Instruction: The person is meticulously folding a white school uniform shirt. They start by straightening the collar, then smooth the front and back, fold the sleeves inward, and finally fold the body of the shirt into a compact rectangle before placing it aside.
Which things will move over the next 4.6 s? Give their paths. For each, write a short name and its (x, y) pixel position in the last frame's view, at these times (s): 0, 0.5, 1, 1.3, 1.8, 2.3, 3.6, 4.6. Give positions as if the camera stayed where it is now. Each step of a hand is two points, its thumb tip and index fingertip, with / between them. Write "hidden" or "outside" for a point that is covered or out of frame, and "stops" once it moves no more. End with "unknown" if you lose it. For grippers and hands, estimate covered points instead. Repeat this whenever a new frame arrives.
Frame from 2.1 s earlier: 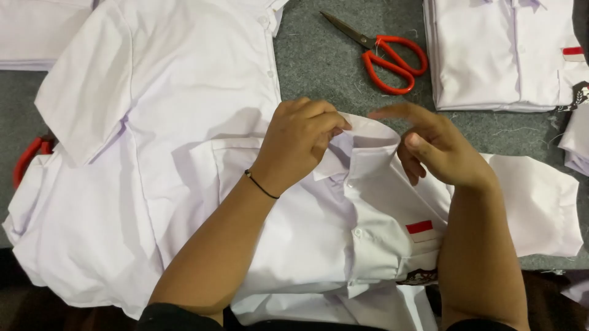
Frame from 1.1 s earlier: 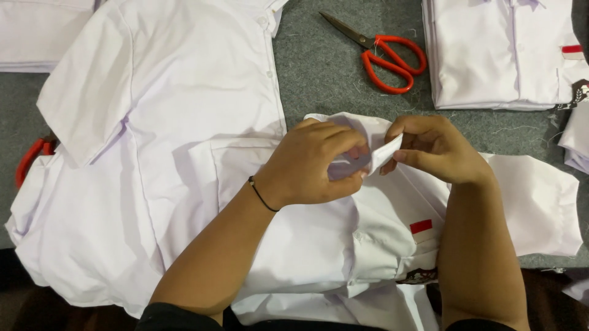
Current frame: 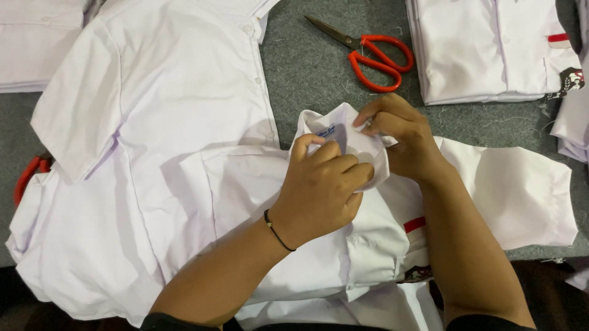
left hand: (352, 178)/(363, 179) (378, 191)/(358, 187) (368, 175)/(376, 187) (387, 198)/(385, 174) (329, 135)/(337, 105) (336, 142)/(339, 115) (334, 134)/(340, 125) (332, 129)/(331, 130)
right hand: (351, 142)/(369, 139) (370, 123)/(388, 128) (385, 118)/(399, 140) (371, 121)/(373, 112) (351, 129)/(351, 115) (344, 129)/(341, 118) (365, 141)/(359, 114) (353, 152)/(363, 127)

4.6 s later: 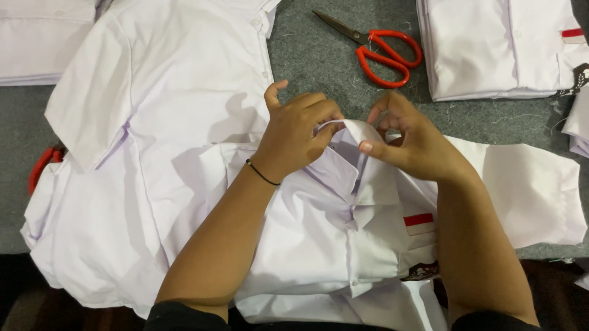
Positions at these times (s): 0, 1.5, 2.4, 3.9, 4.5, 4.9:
left hand: (340, 122)/(339, 123) (335, 123)/(336, 110) (321, 121)/(327, 102) (337, 132)/(349, 120) (320, 118)/(333, 130) (318, 117)/(326, 131)
right hand: (361, 145)/(371, 121) (359, 135)/(358, 126) (371, 121)/(374, 114) (393, 93)/(392, 91) (392, 96)/(394, 94) (386, 104)/(388, 102)

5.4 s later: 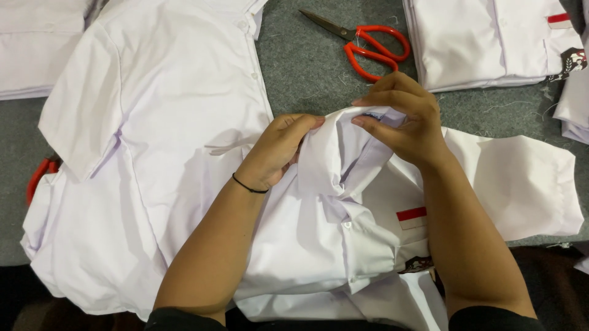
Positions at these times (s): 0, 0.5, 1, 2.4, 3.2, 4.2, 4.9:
left hand: (317, 122)/(321, 134) (330, 117)/(335, 129) (331, 124)/(342, 135) (344, 139)/(344, 135) (336, 132)/(322, 120) (323, 146)/(324, 136) (328, 133)/(319, 141)
right hand: (350, 119)/(358, 104) (350, 117)/(357, 106) (354, 118)/(357, 111) (348, 131)/(344, 122) (340, 135)/(340, 125) (336, 180)/(337, 161) (352, 148)/(351, 146)

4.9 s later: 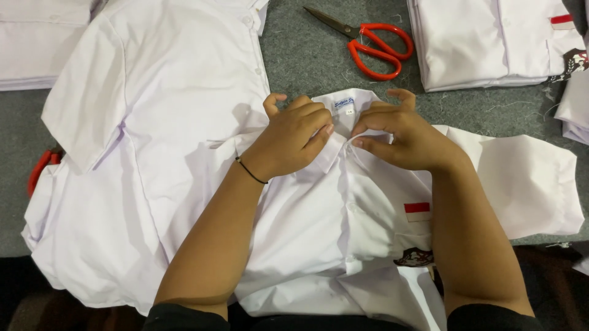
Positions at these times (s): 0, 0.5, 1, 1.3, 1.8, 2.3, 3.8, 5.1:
left hand: (331, 128)/(322, 137) (343, 129)/(331, 142) (353, 152)/(341, 147) (337, 125)/(322, 130) (335, 120)/(312, 124) (310, 98)/(305, 111) (300, 108)/(300, 91) (343, 128)/(353, 106)
right hand: (355, 144)/(353, 141) (352, 143)/(355, 141) (345, 140)/(355, 140) (351, 122)/(371, 131) (363, 106)/(378, 124) (384, 78)/(378, 92) (393, 76)/(383, 101) (377, 120)/(382, 109)

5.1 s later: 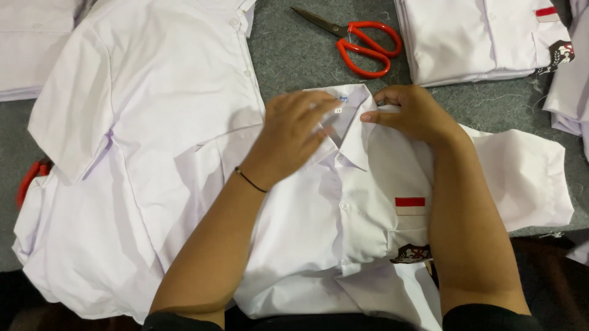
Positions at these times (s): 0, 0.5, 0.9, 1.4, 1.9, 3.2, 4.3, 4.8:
left hand: (332, 127)/(342, 105) (347, 160)/(359, 131) (344, 156)/(357, 130) (351, 151)/(358, 121) (330, 125)/(341, 103) (295, 107)/(296, 99) (296, 91)/(297, 103) (320, 108)/(308, 99)
right hand: (366, 118)/(372, 106) (365, 93)/(365, 101) (365, 94)/(364, 93) (363, 102)/(368, 96) (368, 97)/(375, 81) (332, 150)/(341, 151) (364, 87)/(363, 87) (347, 106)/(354, 89)

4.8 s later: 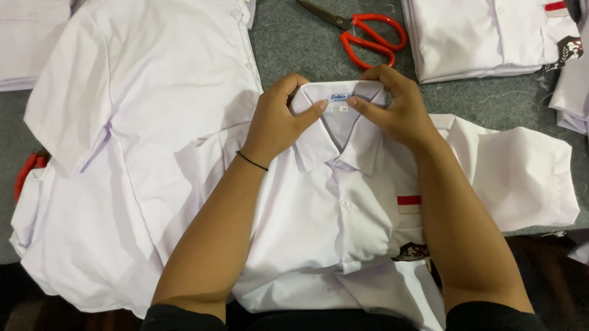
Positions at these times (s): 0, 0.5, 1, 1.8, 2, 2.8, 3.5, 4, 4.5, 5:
left hand: (324, 102)/(312, 93) (315, 102)/(307, 95) (316, 102)/(308, 103) (296, 97)/(293, 108) (299, 96)/(297, 103) (302, 102)/(309, 99) (322, 130)/(329, 123) (321, 137)/(328, 130) (318, 138)/(324, 132) (336, 131)/(324, 110)
right hand: (351, 101)/(359, 83) (350, 101)/(362, 100) (353, 105)/(367, 108) (361, 91)/(371, 94) (359, 95)/(369, 98) (364, 92)/(372, 86) (326, 132)/(338, 123) (326, 138)/(334, 140) (325, 135)/(331, 138) (330, 106)/(331, 112)

